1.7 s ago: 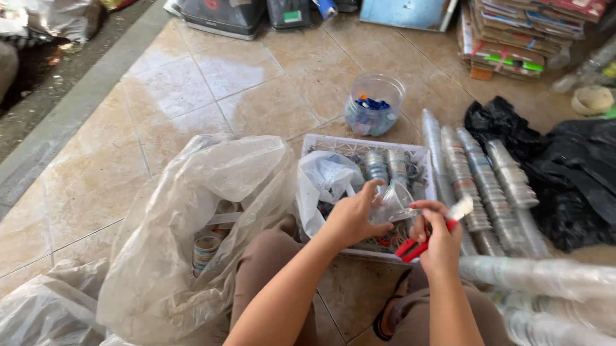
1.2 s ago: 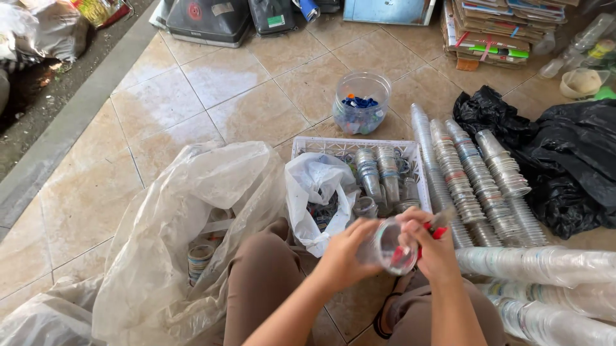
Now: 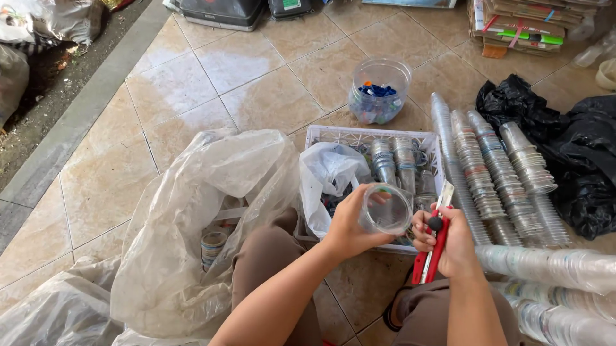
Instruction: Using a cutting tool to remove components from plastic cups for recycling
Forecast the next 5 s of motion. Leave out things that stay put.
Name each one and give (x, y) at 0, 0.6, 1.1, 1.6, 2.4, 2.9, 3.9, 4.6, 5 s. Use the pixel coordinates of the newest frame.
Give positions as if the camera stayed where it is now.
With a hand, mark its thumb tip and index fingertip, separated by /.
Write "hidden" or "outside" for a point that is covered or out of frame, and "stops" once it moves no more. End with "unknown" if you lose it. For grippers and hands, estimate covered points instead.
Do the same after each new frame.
clear plastic cup: (385, 210) (363, 186) (398, 204) (390, 203) (376, 200) (375, 201) (366, 205) (370, 212) (383, 214)
red utility knife: (433, 235) (431, 230) (429, 229) (425, 224) (423, 225) (423, 225) (421, 227) (423, 229) (431, 225)
left hand: (401, 229)/(385, 189) (380, 187)/(359, 175) (412, 224)/(398, 181) (402, 219)/(385, 177) (367, 207)/(383, 177) (367, 209)/(382, 178) (363, 222)/(375, 183) (369, 231)/(377, 190) (385, 235)/(383, 189)
right hand: (441, 201)/(431, 203) (445, 200)/(434, 201) (427, 205)/(425, 194) (408, 208)/(414, 204) (395, 220)/(399, 209) (395, 218)/(399, 206) (395, 224)/(397, 212) (400, 231)/(402, 221) (410, 223)/(411, 206)

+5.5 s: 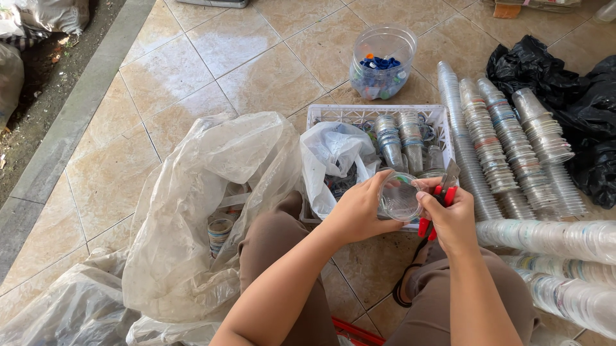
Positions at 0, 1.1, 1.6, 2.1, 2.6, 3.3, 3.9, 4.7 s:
clear plastic cup: (399, 197) (392, 196) (379, 203) (378, 217) (369, 215) stops
red utility knife: (440, 201) (438, 205) (431, 201) (432, 211) (424, 209) (417, 214) (422, 215) (422, 215)
left hand: (401, 223)/(392, 176) (390, 220)/(389, 172) (387, 230)/(382, 183) (386, 252)/(382, 210) (378, 246)/(370, 215) (369, 242)/(362, 211) (373, 243)/(364, 218) (376, 244)/(366, 215)
right hand: (419, 194)/(420, 184) (418, 191)/(414, 184) (413, 194)/(417, 196) (408, 201)/(412, 206) (397, 199)/(404, 204) (393, 207)/(398, 221) (397, 202)/(407, 215) (399, 200)/(409, 216)

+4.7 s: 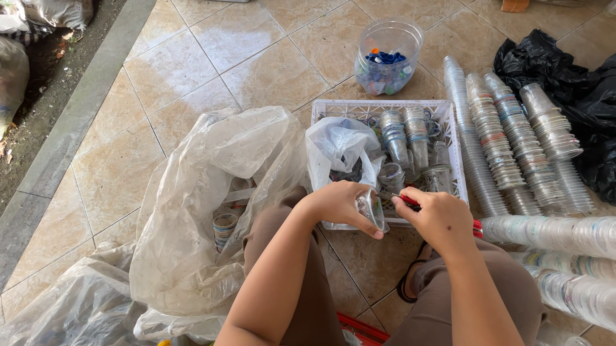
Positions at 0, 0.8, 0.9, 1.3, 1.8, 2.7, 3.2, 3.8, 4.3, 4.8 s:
clear plastic cup: (370, 210) (368, 199) (369, 199) (370, 198) (370, 196) (372, 193) (370, 193) (367, 195) (370, 205) (376, 207)
left hand: (378, 239)/(369, 211) (378, 228)/(369, 198) (377, 227)/(369, 193) (380, 228)/(371, 194) (380, 227)/(369, 194) (383, 222)/(371, 190) (382, 222)/(370, 191) (378, 224)/(368, 193) (375, 237)/(372, 198) (377, 238)/(376, 201)
right hand: (402, 196)/(411, 212) (401, 197)/(410, 211) (402, 196)/(410, 208) (401, 195)/(409, 203) (402, 194)/(410, 201) (404, 192)/(413, 202) (401, 193)/(410, 199) (394, 195)/(403, 203) (388, 203)/(395, 209) (396, 218)/(398, 227)

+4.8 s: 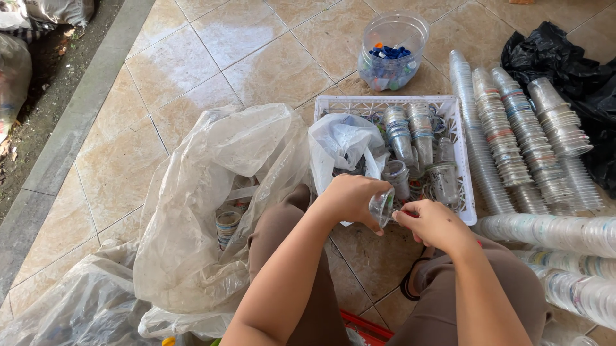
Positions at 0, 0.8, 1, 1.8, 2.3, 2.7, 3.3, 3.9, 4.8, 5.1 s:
clear plastic cup: (380, 206) (373, 200) (367, 194) (378, 200) (375, 185) (365, 186) (369, 202) (366, 212) (393, 189) (401, 184)
red utility knife: (424, 219) (424, 212) (423, 213) (416, 230) (430, 208) (419, 206) (425, 207) (425, 214) (438, 198) (449, 193)
left hand: (381, 238)/(380, 199) (380, 230)/(374, 191) (374, 227)/(373, 186) (375, 224)/(387, 184) (381, 209)/(380, 163) (374, 215)/(364, 177) (380, 232)/(376, 194) (375, 233)/(369, 221) (402, 222)/(406, 166) (410, 208)/(402, 157)
right hand: (400, 217)/(402, 225) (417, 198)/(409, 214) (417, 196)/(409, 217) (402, 209)/(410, 240) (427, 182)/(415, 181) (400, 204)/(405, 197) (397, 211)/(402, 196) (397, 219)/(404, 206) (412, 193)/(416, 178) (442, 175)/(432, 168)

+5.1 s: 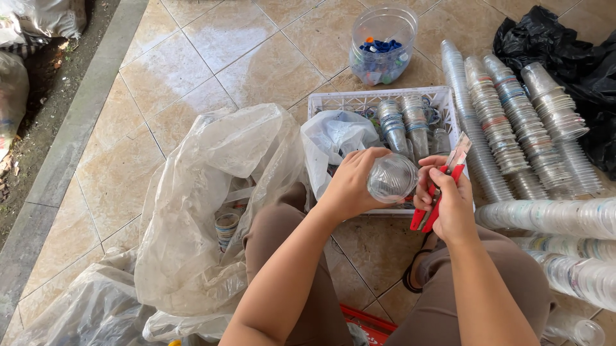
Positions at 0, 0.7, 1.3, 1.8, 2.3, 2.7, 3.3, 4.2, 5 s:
clear plastic cup: (391, 179) (394, 178) (394, 175) (391, 182) (371, 203) (371, 206) (368, 203) (364, 188) (365, 196)
red utility knife: (440, 185) (447, 182) (444, 183) (449, 186) (422, 200) (419, 215) (419, 206) (431, 195) (433, 188)
left hand: (401, 202)/(390, 152) (407, 201)/(389, 153) (406, 198)/(388, 154) (408, 208)/(387, 168) (378, 220)/(375, 197) (376, 225)/(373, 195) (372, 222)/(371, 191) (372, 214)/(369, 170) (372, 218)/(370, 187)
right hand: (431, 168)/(422, 161) (419, 172)/(421, 170) (420, 167)/(422, 166) (441, 165)/(442, 167) (409, 188)/(413, 204) (405, 201)/(422, 231) (404, 197)/(417, 222) (396, 204)/(398, 186) (394, 198)/(396, 180)

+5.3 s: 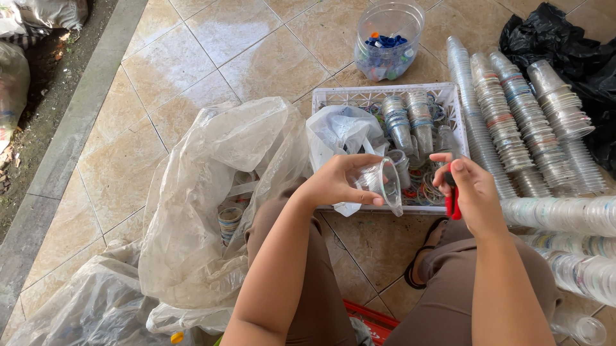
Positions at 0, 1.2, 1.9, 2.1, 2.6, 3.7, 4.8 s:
clear plastic cup: (378, 180) (411, 159) (393, 162) (396, 160) (393, 171) (390, 185) (399, 213)
red utility knife: (451, 190) (452, 181) (420, 178) (432, 186) (441, 185) (460, 173) (431, 181)
left hand: (385, 206)/(385, 165) (415, 177)/(415, 177) (377, 148)/(376, 144) (377, 149)/(379, 150) (382, 152)/(380, 154) (388, 165)/(390, 164) (391, 169)/(394, 176)
right hand: (458, 159)/(434, 159) (438, 158)/(439, 163) (405, 174)/(417, 170) (399, 178)/(418, 170) (409, 175)/(422, 167) (439, 158)/(460, 155) (405, 176)/(406, 181)

